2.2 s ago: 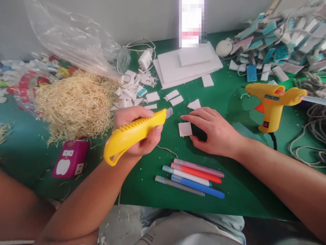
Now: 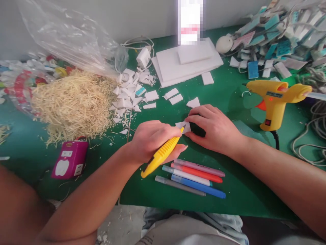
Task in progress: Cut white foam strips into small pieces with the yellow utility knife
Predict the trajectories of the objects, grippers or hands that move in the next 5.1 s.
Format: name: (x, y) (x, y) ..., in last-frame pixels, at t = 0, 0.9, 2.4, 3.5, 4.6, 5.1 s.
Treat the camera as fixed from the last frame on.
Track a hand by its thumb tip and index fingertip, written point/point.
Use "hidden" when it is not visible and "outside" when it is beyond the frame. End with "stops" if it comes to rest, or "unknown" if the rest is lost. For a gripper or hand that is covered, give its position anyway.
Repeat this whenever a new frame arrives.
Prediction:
yellow utility knife: (163, 153) (155, 146) (156, 149) (153, 149) (153, 144) (151, 145)
left hand: (185, 145)/(182, 139) (175, 135)/(184, 130) (176, 135)/(182, 134) (176, 134)/(180, 130) (176, 130)/(177, 125) (176, 128)/(177, 126)
right hand: (187, 130)/(183, 124) (187, 130)/(184, 124) (186, 130)/(184, 124) (190, 132)/(177, 117) (190, 131)/(180, 120) (189, 130)/(178, 120)

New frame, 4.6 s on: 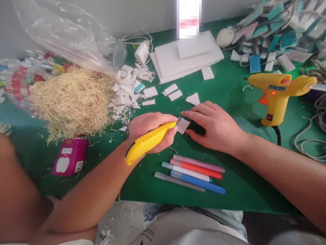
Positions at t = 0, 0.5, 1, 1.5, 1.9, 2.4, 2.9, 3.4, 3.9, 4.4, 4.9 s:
yellow utility knife: (151, 140) (149, 141) (151, 141) (153, 141) (153, 141) (153, 141) (152, 143) (147, 143) (147, 143) (140, 149) (146, 147)
left hand: (174, 126)/(176, 121) (175, 124)/(175, 122) (175, 126)/(176, 123) (177, 127)/(178, 124) (178, 127)/(178, 124) (179, 127)/(180, 125) (177, 128)/(178, 126) (176, 128)/(175, 127) (176, 130)/(175, 129) (172, 130)/(172, 131) (176, 132)/(176, 126)
right hand: (189, 127)/(180, 116) (188, 127)/(177, 116) (186, 128)/(181, 120) (184, 127)/(183, 121) (185, 126)/(183, 121) (184, 126)/(182, 121) (183, 126)/(183, 123) (184, 127)/(183, 123) (184, 127)/(183, 122) (187, 126)/(183, 122) (186, 129)/(178, 110)

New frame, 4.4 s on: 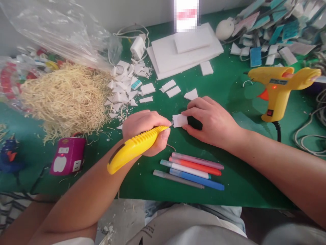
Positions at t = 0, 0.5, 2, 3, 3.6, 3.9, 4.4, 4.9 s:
yellow utility knife: (137, 147) (143, 145) (152, 137) (150, 139) (155, 140) (155, 138) (152, 140) (148, 140)
left hand: (169, 127)/(169, 128) (174, 129)/(174, 123) (179, 125)/(178, 121) (178, 126)/(175, 119) (181, 126)/(179, 122) (182, 123)/(179, 122) (177, 124)/(176, 121) (175, 123)/(175, 120)
right hand: (186, 123)/(181, 119) (184, 126)/(176, 107) (183, 125)/(180, 118) stops

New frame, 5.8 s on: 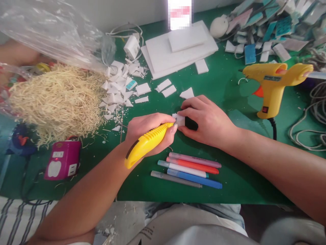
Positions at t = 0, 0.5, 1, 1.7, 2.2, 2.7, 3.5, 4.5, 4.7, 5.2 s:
yellow utility knife: (149, 142) (136, 143) (142, 143) (146, 142) (134, 146) (139, 142) (142, 146) (145, 136) (142, 142) (138, 141)

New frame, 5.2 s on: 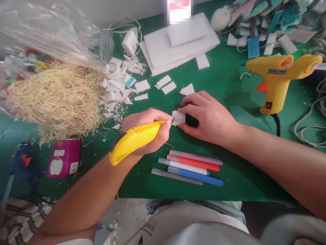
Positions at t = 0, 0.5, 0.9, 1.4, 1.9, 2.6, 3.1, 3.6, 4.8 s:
yellow utility knife: (137, 139) (141, 133) (136, 138) (137, 139) (141, 141) (128, 87) (137, 89) (105, 81) (134, 135)
white foam rectangle: (142, 86) (142, 86) (142, 86) (142, 86) (142, 86) (142, 86) (142, 84) (120, 66) (107, 112)
left hand: (169, 118)/(169, 118) (172, 119)/(171, 119) (168, 118)/(168, 119) (169, 119)/(170, 118) (172, 124)/(169, 106) (137, 81)/(127, 67) (145, 89)/(138, 74) (121, 75)/(99, 56) (159, 119)/(163, 109)
right hand: (181, 121)/(178, 117) (181, 121)/(178, 117) (181, 121)/(178, 117) (181, 121)/(178, 115) (183, 121)/(177, 113) (178, 121)/(171, 111) (180, 121)/(171, 114) (177, 130)/(168, 119) (180, 123)/(177, 111)

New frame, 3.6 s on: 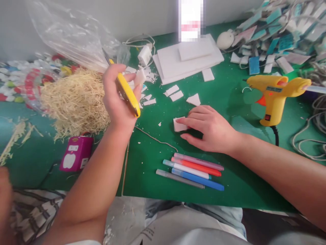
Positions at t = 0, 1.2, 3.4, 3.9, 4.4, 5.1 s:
yellow utility knife: (125, 88) (147, 135) hidden (147, 115) (152, 120) (161, 127)
white foam rectangle: (140, 78) (126, 114) stops
left hand: (140, 84)/(123, 68) (169, 123)/(173, 115) unknown
right hand: (183, 134)/(175, 124) (185, 128)/(183, 117) (190, 128)/(174, 117) (186, 128)/(180, 114) (185, 130)/(180, 108) (183, 135)/(176, 123)

